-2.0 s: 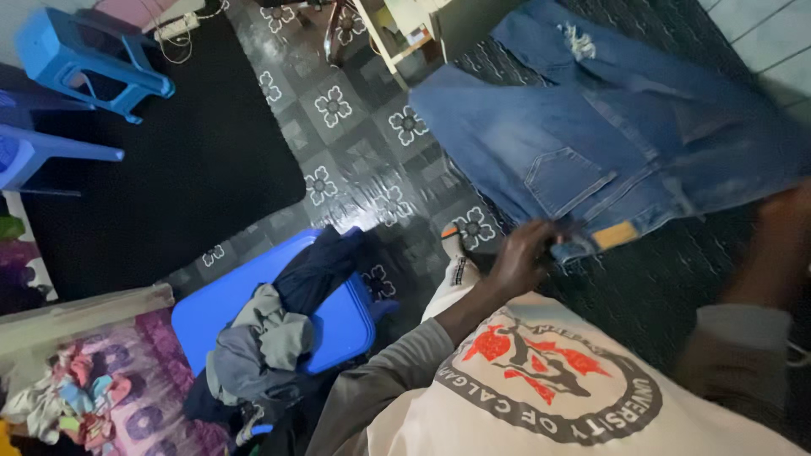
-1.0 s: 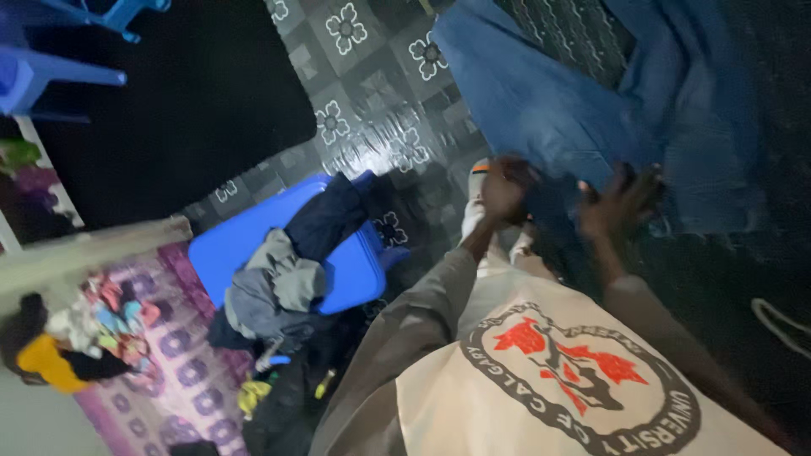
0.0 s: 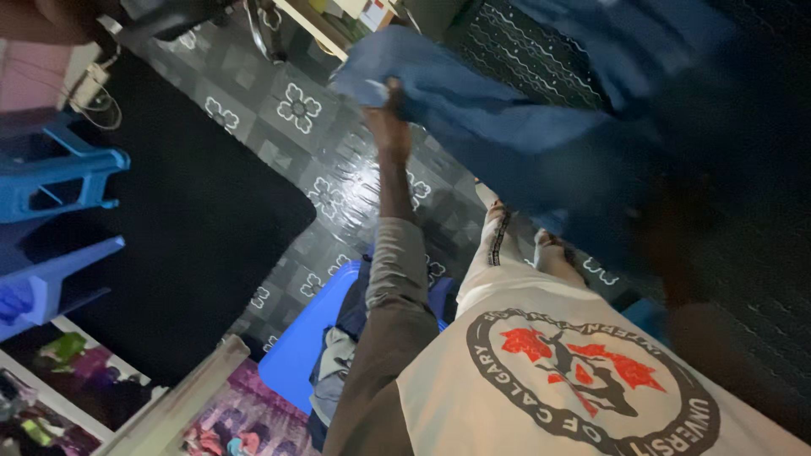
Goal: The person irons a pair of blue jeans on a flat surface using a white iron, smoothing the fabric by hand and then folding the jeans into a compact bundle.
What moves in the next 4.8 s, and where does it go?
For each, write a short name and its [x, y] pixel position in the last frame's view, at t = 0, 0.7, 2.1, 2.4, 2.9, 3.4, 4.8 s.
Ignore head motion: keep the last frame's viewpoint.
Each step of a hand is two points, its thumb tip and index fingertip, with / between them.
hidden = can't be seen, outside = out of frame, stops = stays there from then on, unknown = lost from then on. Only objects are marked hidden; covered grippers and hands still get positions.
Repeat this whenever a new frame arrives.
blue jeans: [608, 146] [670, 179] [634, 182] [644, 191] [668, 174] [637, 157] [664, 154]
left hand: [394, 88]/[389, 87] [475, 118]/[459, 108] [411, 86]/[396, 85] [471, 100]/[445, 74] [480, 86]/[449, 63] [520, 104]/[495, 78] [422, 98]/[407, 97]
right hand: [627, 213]/[667, 171] [697, 246]/[732, 229] [498, 85]/[505, 81] [503, 155]/[507, 148] [617, 214]/[623, 203] [648, 143]/[658, 151] [507, 61]/[517, 62]

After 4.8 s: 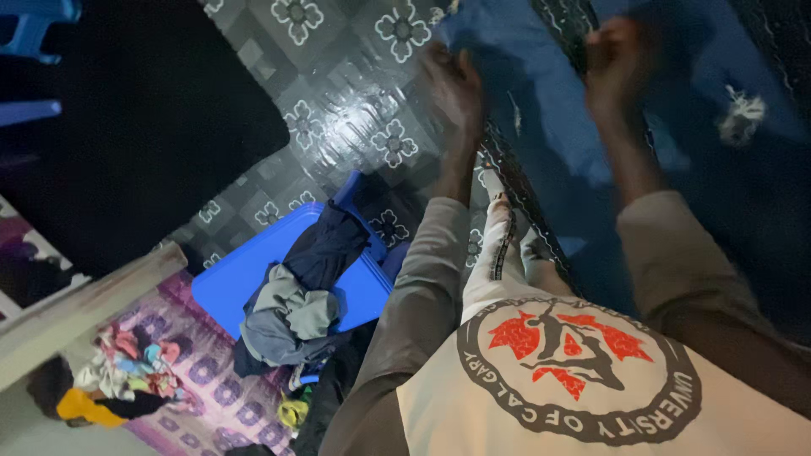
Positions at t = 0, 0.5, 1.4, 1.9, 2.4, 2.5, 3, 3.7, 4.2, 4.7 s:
blue jeans: [697, 215] [643, 235] [722, 245] [709, 221] [720, 194] [736, 178] [704, 154] [583, 178] [646, 194] [638, 185]
white iron: hidden hidden outside outside outside outside outside [651, 290] [577, 275] [575, 283]
left hand: [470, 52]/[455, 43] [640, 23]/outside [613, 279]/[610, 266] [612, 306]/[619, 285] [669, 304]/[659, 289] [731, 281]/[718, 266] [729, 244]/[721, 232] [567, 238]/[552, 241] [550, 221]/[543, 222] [545, 217]/[546, 222]
right hand: [583, 45]/[593, 51] [715, 139]/[747, 126] [647, 277]/[652, 277] [643, 273]/[651, 274] [747, 292]/[746, 297] outside outside [642, 238]/[665, 202] [572, 228]/[585, 198] [576, 239]/[589, 205]

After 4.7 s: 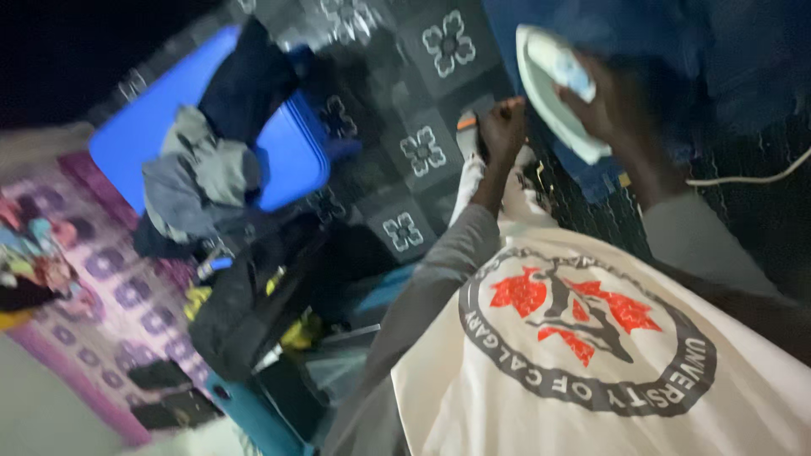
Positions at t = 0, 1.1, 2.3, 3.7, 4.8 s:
blue jeans: [634, 32] [653, 28] outside [670, 25] [658, 30]
white iron: [561, 91] [613, 97] outside outside outside
left hand: [521, 98]/[520, 109] [518, 108]/[515, 112] outside outside [505, 21]/[488, 29]
right hand: [558, 87]/[579, 47] [601, 78]/[631, 47] outside outside outside

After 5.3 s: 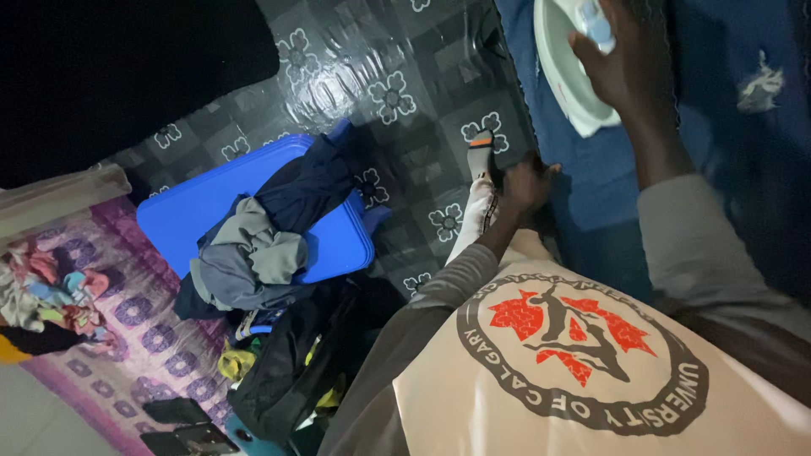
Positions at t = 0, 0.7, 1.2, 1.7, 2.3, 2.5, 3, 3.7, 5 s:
blue jeans: [716, 203] [717, 193] [713, 196] [697, 176] [696, 158] [698, 150] [702, 158] [694, 175] [704, 199]
white iron: [577, 61] [560, 41] [540, 41] [548, 35] [547, 36] [550, 30] [560, 57] [549, 61] [563, 78]
left hand: [561, 166]/[540, 162] [560, 168]/[542, 168] [560, 173]/[543, 166] [509, 39]/[500, 51] [499, 15]/[483, 26] [498, 15]/[483, 24] [498, 13]/[482, 22] [497, 20]/[482, 28] [500, 11]/[484, 16]
right hand: [578, 48]/[601, 3] [557, 25]/outside [534, 32]/outside [541, 21]/outside [543, 25]/outside [542, 14]/outside [550, 44]/[573, 12] [543, 50]/[565, 16] [650, 32]/[642, 58]

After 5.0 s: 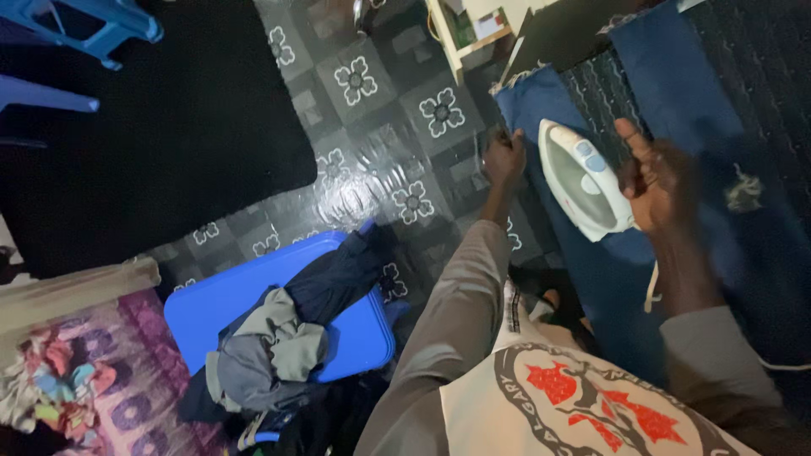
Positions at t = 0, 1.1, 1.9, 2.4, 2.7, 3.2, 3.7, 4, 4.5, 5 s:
blue jeans: [735, 285] [726, 283] [721, 287] [711, 284] [714, 289] [730, 302] stops
white iron: [584, 180] [577, 190] [556, 179] [572, 205] [571, 190] [594, 198] [607, 248] [588, 227] [628, 257] [649, 311]
left hand: [521, 132]/[506, 135] [518, 130]/[504, 143] [505, 122]/[498, 136] [513, 117]/[502, 129] [515, 116]/[506, 129] [537, 152]/[528, 134] [541, 159]/[536, 138] [544, 156]/[539, 136] [568, 186]/[561, 156] [581, 211]/[569, 180]
right hand: [654, 146]/[650, 166] [580, 170]/[587, 146] [556, 162]/[564, 135] [575, 198]/[584, 172] [577, 186]/[588, 162] [601, 185]/[612, 160] [607, 249]/[618, 229] [598, 231]/[611, 209] [639, 251]/[649, 227] [654, 302]/[666, 276]

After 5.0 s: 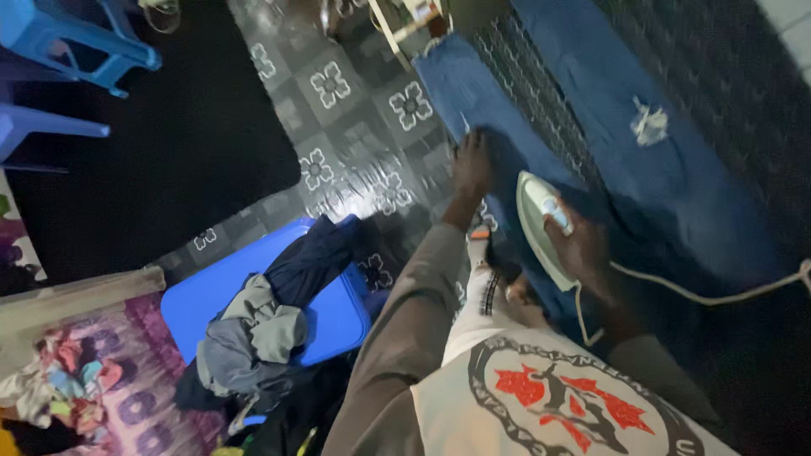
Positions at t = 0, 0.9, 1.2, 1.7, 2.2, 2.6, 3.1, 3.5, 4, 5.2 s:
white iron: [546, 228] [516, 162] [525, 186] [521, 184] [559, 195] [566, 218] [600, 206] [628, 77] [608, 19] outside
left hand: [496, 152]/[482, 125] [487, 99]/[480, 73] [490, 98]/[482, 70] [491, 89]/[483, 66] [533, 137]/[520, 105] [533, 136]/[520, 107] [531, 138]/[518, 106] [566, 80]/[571, 37] [559, 33]/[560, 16] [557, 39]/[554, 13]
right hand: [543, 216]/[558, 194] [518, 159]/[533, 142] [527, 195]/[540, 177] [522, 185]/[534, 162] [565, 189]/[581, 171] [569, 218]/[582, 199] [610, 189]/[624, 171] [638, 58]/[659, 35] outside outside

